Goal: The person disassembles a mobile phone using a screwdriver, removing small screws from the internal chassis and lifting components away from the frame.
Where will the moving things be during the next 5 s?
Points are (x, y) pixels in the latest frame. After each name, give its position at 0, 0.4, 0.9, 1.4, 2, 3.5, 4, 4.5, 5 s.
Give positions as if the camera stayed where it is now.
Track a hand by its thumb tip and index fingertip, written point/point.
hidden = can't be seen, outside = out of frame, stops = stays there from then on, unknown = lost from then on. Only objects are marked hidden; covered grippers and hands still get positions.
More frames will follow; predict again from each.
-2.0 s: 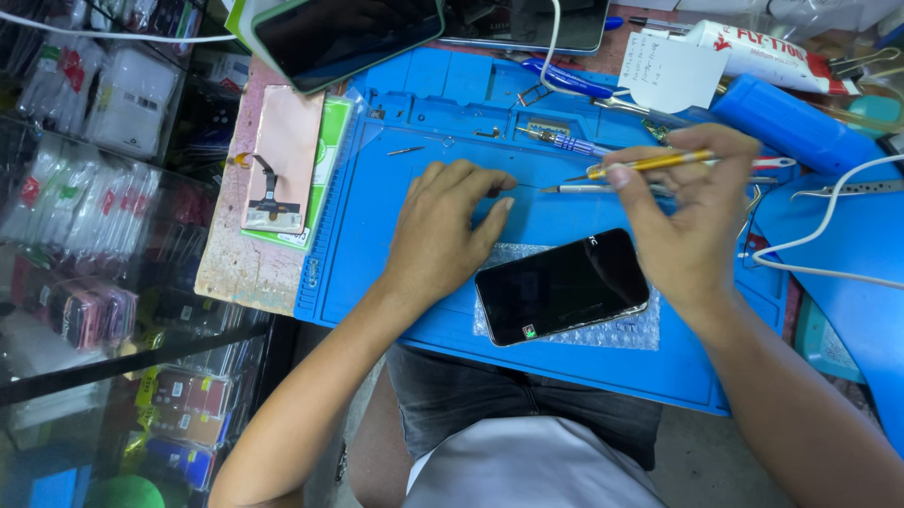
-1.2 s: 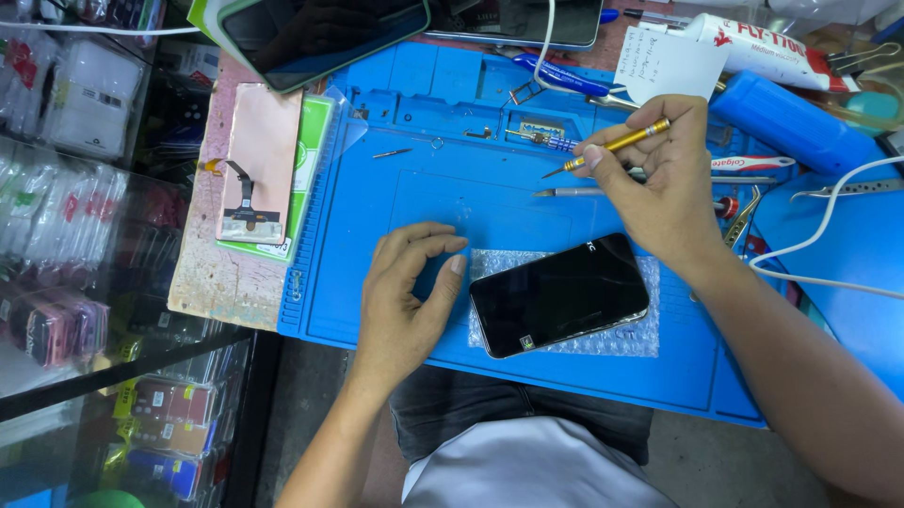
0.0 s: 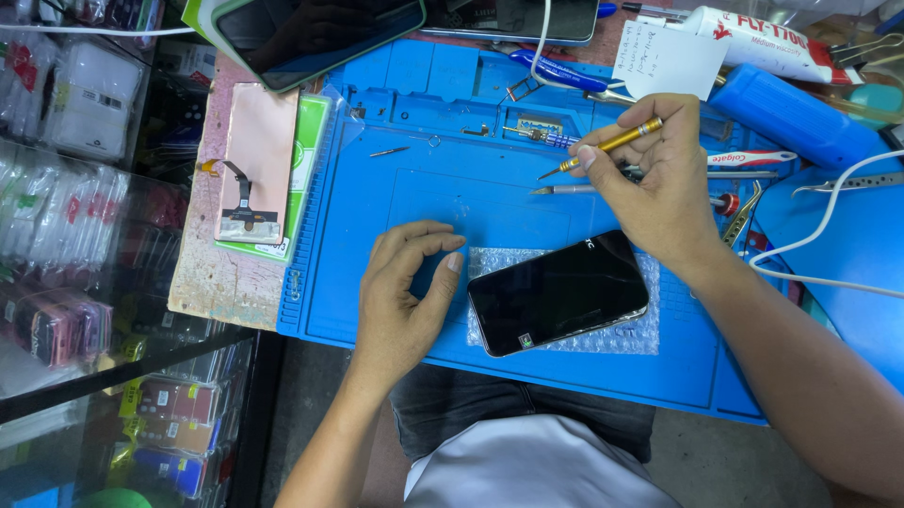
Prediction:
gold precision screwdriver: (603, 148) (603, 149) (604, 150) (603, 151) (601, 148) (694, 204) (698, 222) (583, 168) (544, 147)
left hand: (459, 260)/(459, 244) (458, 260)/(458, 242) (458, 259)/(458, 242) (458, 259)/(458, 243) (457, 259)/(457, 243) (526, 349)/(529, 270) (530, 349)/(525, 272) (488, 258)/(478, 218) (470, 213)/(472, 199)
right hand: (590, 149)/(627, 120) (592, 149)/(630, 124) (591, 152)/(631, 128) (591, 152)/(629, 127) (588, 150)/(629, 127) (675, 210)/(740, 173) (679, 224)/(747, 197) (566, 179)/(613, 139) (526, 158)/(566, 117)

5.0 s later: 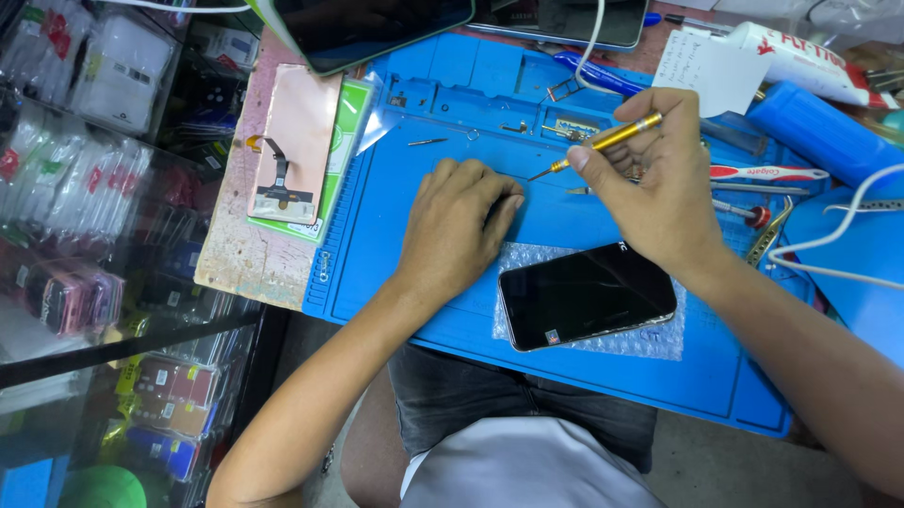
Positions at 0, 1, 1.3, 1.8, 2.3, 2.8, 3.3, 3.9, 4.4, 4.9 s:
gold precision screwdriver: (597, 147) (594, 156) (591, 159) (566, 153) (563, 138) stops
left hand: (515, 205)/(519, 191) (466, 193)/(484, 163) (452, 207)/(479, 164) (453, 221)/(471, 172) (470, 208)/(490, 167) stops
right hand: (578, 156)/(624, 119) (574, 161)/(622, 132) (566, 166)/(614, 134) (552, 163)/(588, 126) (550, 147)/(591, 120) (546, 142)/(580, 110) stops

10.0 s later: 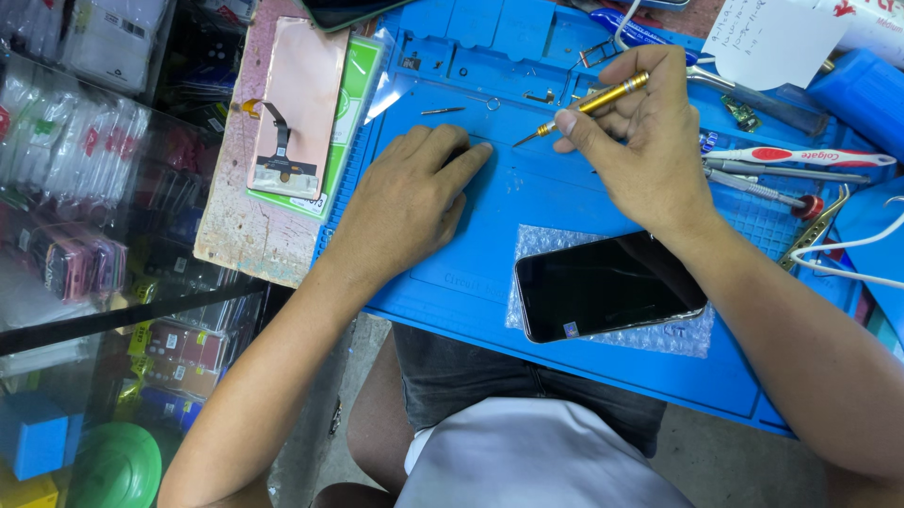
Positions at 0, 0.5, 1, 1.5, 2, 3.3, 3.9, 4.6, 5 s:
gold precision screwdriver: (585, 109) (616, 100) (753, 184) (830, 294) (859, 347) (701, 283) stops
black phone with loose screen: (610, 285) (610, 285) (610, 285) (633, 298) (643, 301) (623, 288) stops
left hand: (462, 190)/(485, 149) (467, 209)/(491, 156) (567, 351)/(580, 251) (586, 365)/(601, 269) (583, 330)/(603, 255) (571, 238)/(597, 234) stops
right hand: (568, 112)/(611, 78) (596, 103)/(653, 68) (723, 184)/(814, 152) (811, 290)/outside (828, 344)/outside (678, 282)/(748, 278) (675, 275)/(742, 275) stops

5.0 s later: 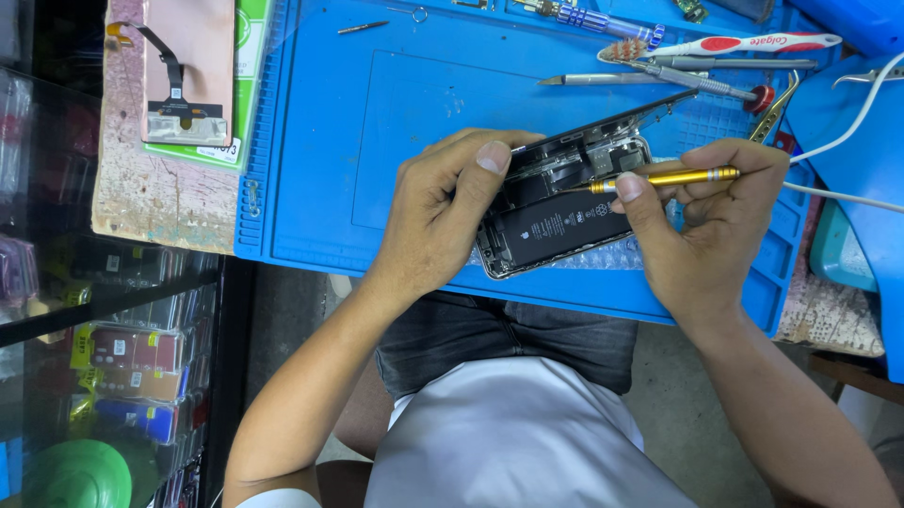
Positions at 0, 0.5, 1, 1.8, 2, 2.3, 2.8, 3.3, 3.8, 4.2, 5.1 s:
gold precision screwdriver: (654, 181) (654, 181) (653, 176) (652, 176) (652, 175) (651, 177) (650, 178) (753, 192) (618, 25) (677, 49) (812, 208)
black phone with loose screen: (568, 198) (568, 197) (568, 196) (568, 195) (568, 195) (567, 196) (567, 196) (567, 178) (561, 171) stops
left hand: (501, 145)/(538, 141) (500, 145)/(535, 142) (502, 144)/(538, 141) (501, 143)/(538, 141) (501, 144)/(537, 142) (500, 144)/(537, 142) (500, 142)/(537, 142) (503, 230)/(515, 180) (500, 105)/(480, 45) (467, 73)/(462, 60) (525, 260)/(509, 161)
right hand: (630, 183)/(700, 167) (631, 182)/(700, 164) (634, 173)/(699, 159) (633, 172)/(697, 158) (634, 171)/(697, 158) (633, 174)/(696, 161) (630, 174)/(694, 161) (725, 183)/(753, 178) (603, 27)/outside (653, 68)/(736, 11) (797, 204)/(853, 141)

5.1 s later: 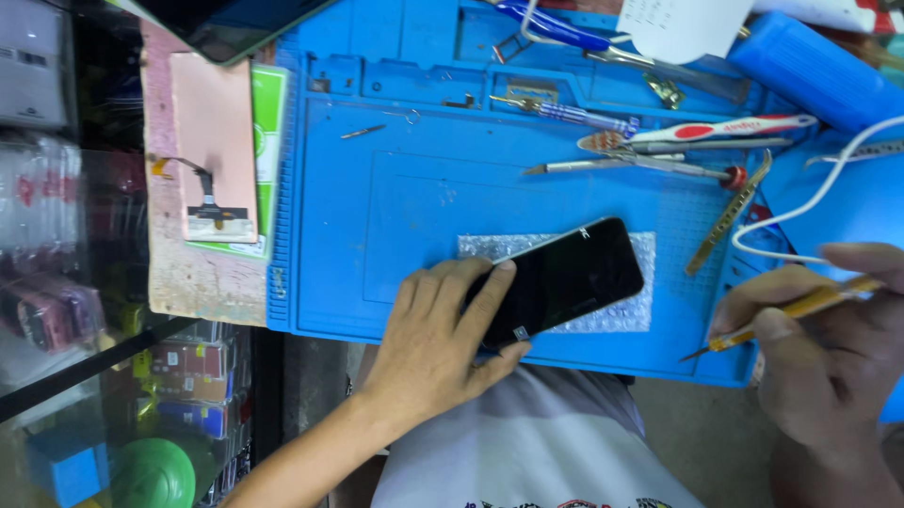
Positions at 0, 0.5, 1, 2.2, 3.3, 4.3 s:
gold precision screwdriver: (784, 315) (648, 369) (572, 324) (778, 290) (722, 247) (785, 346)
left hand: (521, 348)/(504, 265) (516, 338)/(504, 274) (506, 313)/(501, 264) (502, 317)/(497, 263) (444, 282)/(455, 240) (543, 291)/(544, 278)
right hand: (771, 308)/(827, 256) (629, 350)/(624, 332) (572, 320)/(556, 292) (738, 291)/(744, 264) (732, 246)/(757, 231) (756, 325)/(763, 278)

